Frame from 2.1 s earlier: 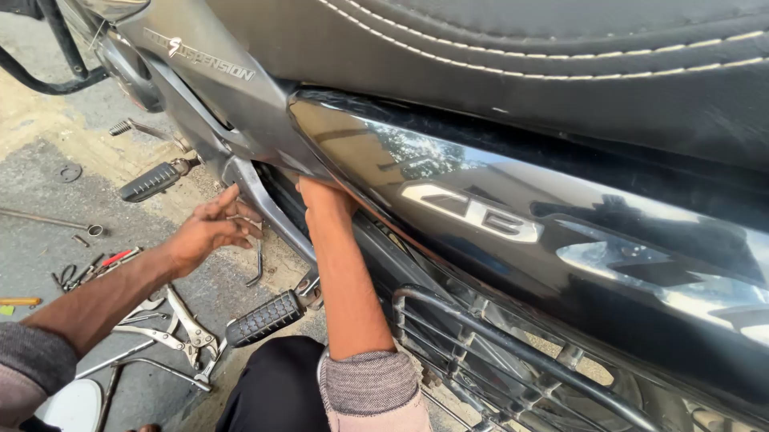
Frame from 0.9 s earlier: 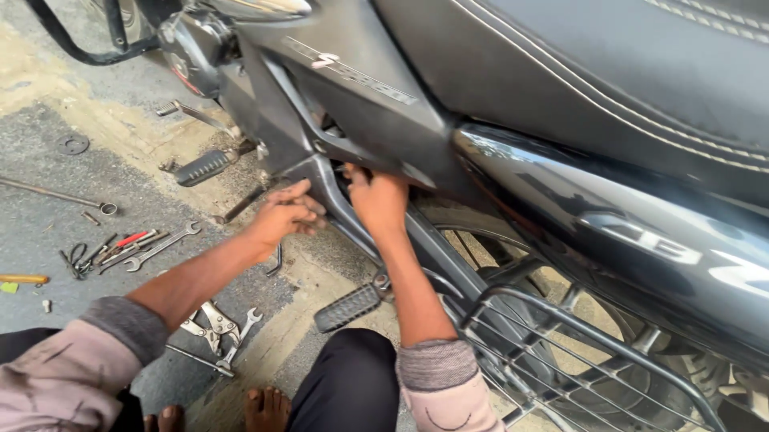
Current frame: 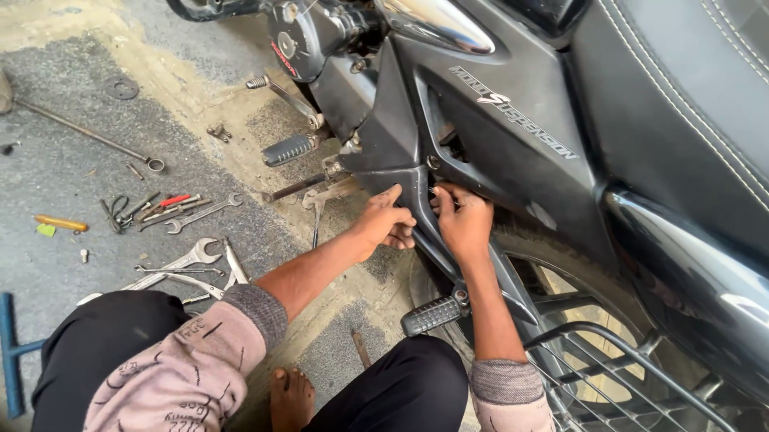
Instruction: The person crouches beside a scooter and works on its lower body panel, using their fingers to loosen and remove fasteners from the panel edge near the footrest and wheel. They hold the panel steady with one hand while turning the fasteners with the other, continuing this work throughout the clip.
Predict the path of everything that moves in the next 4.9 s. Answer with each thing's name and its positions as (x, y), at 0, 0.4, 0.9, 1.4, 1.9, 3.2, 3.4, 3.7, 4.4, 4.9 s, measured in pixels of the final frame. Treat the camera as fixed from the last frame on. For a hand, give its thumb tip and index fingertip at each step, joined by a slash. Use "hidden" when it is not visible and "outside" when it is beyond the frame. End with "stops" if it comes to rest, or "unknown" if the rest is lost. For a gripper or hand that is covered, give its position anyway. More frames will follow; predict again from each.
small silver open-ended spanner: (434, 191) (440, 192) (448, 193) (456, 194) hidden hidden hidden hidden (460, 195) (453, 188)
left hand: (409, 220)/(390, 188) (407, 221)/(394, 186) (409, 220)/(398, 185) (394, 244)/(391, 219) (404, 249)/(402, 225) (428, 239)/(416, 196) (421, 223)/(427, 200) (421, 229)/(423, 222) (423, 227)/(427, 198) (418, 233)/(420, 199)
right hand: (439, 189)/(436, 188) (442, 187)/(439, 187) (432, 187)/(440, 189) (452, 194)/(457, 197) (462, 214)/(460, 210) (447, 194)/(452, 194) (454, 195)/(457, 190) (454, 197)/(458, 193) (453, 192)/(457, 195) (438, 185)/(449, 207)

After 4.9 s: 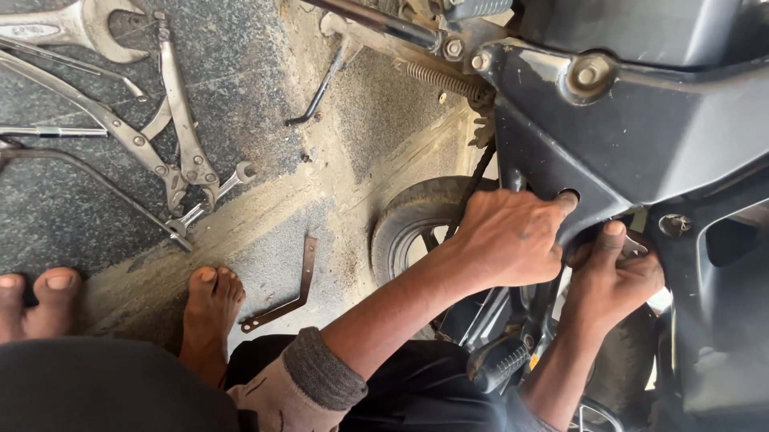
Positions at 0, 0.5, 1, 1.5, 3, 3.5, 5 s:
small silver open-ended spanner: (631, 242) hidden hidden hidden (619, 252) hidden (589, 261)
left hand: (540, 250)/(564, 197) (515, 279)/(539, 226) (502, 272)/(523, 217) (522, 266)/(558, 206) (549, 245)/(550, 225) (540, 244)/(559, 202) (523, 252)/(544, 227)
right hand: (615, 219)/(590, 242) (614, 223)/(609, 226) (600, 241)/(571, 262) (575, 246)/(563, 270) (607, 241)/(605, 242) (584, 240)/(583, 241) (586, 271)/(584, 258)

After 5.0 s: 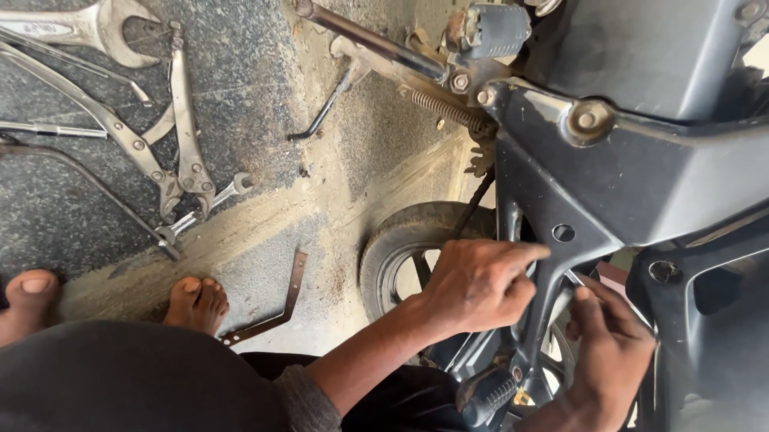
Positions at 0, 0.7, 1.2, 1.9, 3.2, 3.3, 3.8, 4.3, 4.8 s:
small silver open-ended spanner: (578, 282) hidden hidden (603, 278) (579, 276) (577, 276) (607, 273) (602, 270) (598, 268)
left hand: (520, 270)/(541, 247) (537, 302)/(558, 227) (512, 292)/(544, 226) (496, 270)/(508, 247) (505, 273)/(509, 265) (506, 275)/(514, 264) (519, 284)/(547, 234) (526, 265)/(545, 228) (503, 276)/(520, 240)
right hand: (576, 291)/(573, 278) (601, 264)/(604, 259) (590, 261)/(591, 263) (591, 258)/(590, 282) (561, 282)/(558, 277) (578, 279)/(573, 271) (591, 268)/(590, 278) (617, 270)/(582, 282) (606, 270)/(579, 288)

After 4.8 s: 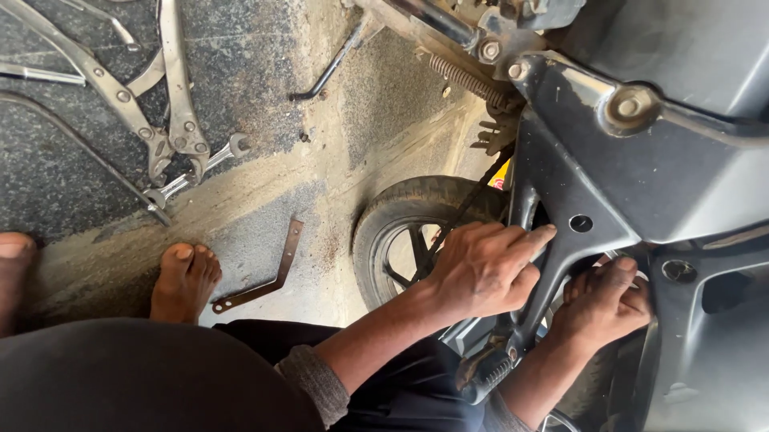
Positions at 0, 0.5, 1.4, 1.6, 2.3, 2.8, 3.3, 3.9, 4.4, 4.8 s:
small silver open-ended spanner: (620, 258) (619, 257) hidden hidden hidden hidden (614, 265) (623, 261) (631, 270) (639, 271)
left hand: (525, 261)/(547, 225) (537, 271)/(569, 228) (559, 251)/(559, 234) (553, 245)/(549, 235) (553, 254)/(554, 239) (533, 255)/(569, 208) (530, 263)/(580, 220) (542, 261)/(582, 214) (552, 246)/(579, 210) (548, 264)/(563, 237)
right hand: (630, 261)/(595, 276) (633, 263)/(594, 272) (634, 252)/(611, 262) (609, 253)/(589, 258) (578, 261)/(578, 257) (578, 277)/(580, 267) (618, 273)/(607, 271) (624, 261)/(618, 258) (619, 254)/(614, 255) (631, 251)/(617, 268)

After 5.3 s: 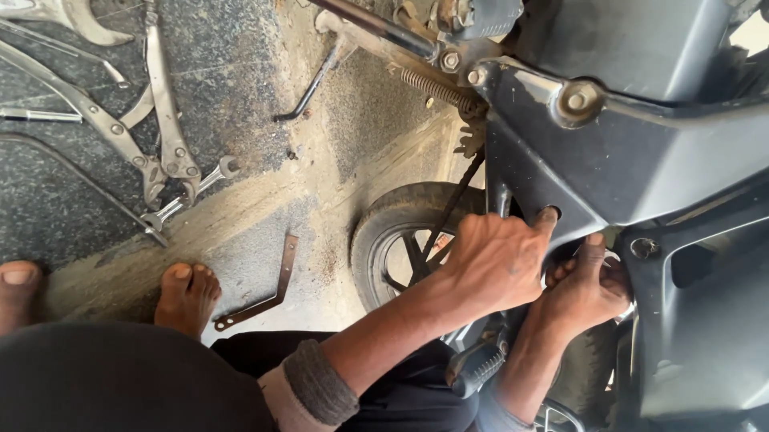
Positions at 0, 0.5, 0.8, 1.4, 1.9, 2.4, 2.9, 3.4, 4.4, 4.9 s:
small silver open-ended spanner: (608, 254) (607, 256) (605, 258) (600, 252) (596, 254) (600, 263) (603, 272) (594, 272) (585, 249) (599, 251)
left hand: (520, 267)/(542, 202) (532, 265)/(533, 232) (544, 262)/(528, 237) (530, 245)/(531, 232) (530, 235)/(533, 227) (523, 245)/(562, 207) (512, 278)/(529, 256) (501, 250)/(515, 220) (514, 242)/(534, 222) (527, 271)/(546, 218)
right hand: (598, 234)/(585, 251) (597, 235)/(590, 247) (590, 237)/(587, 240) (588, 235)/(589, 236) (587, 235)/(586, 240) (562, 252)/(552, 255) (594, 257)/(590, 257) (585, 248)/(579, 252) (590, 251)/(589, 238) (587, 244)/(586, 235)

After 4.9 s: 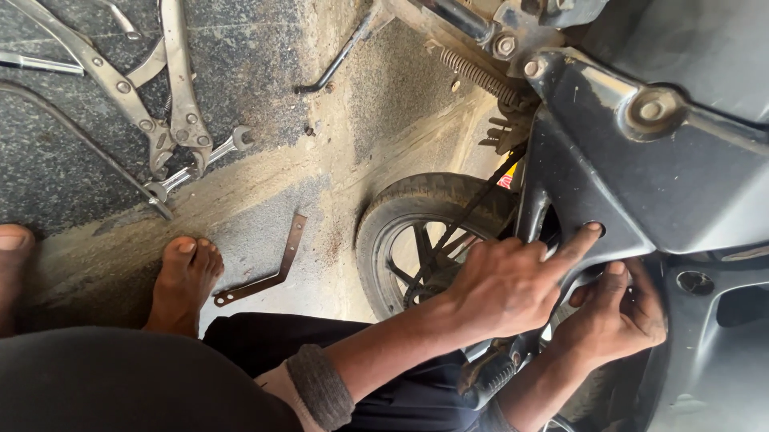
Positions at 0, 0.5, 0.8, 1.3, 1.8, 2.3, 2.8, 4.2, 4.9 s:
small silver open-ended spanner: (635, 269) (651, 274) (650, 271) (649, 271) (646, 270) (640, 271) (638, 278) (598, 268) (611, 265)
left hand: (554, 283)/(585, 228) (566, 268)/(581, 213) (546, 273)/(587, 218) (545, 274)/(583, 220) (562, 255)/(569, 220) (559, 252)/(548, 246) (520, 255)/(540, 220) (551, 259)/(553, 265) (552, 256)/(531, 263)
right hand: (622, 259)/(621, 249) (644, 260)/(610, 279) (645, 252)/(609, 273) (640, 245)/(613, 267) (638, 244)/(611, 271) (629, 249)/(608, 266) (636, 262)/(610, 271) (612, 275)/(599, 267) (613, 265)/(616, 258)

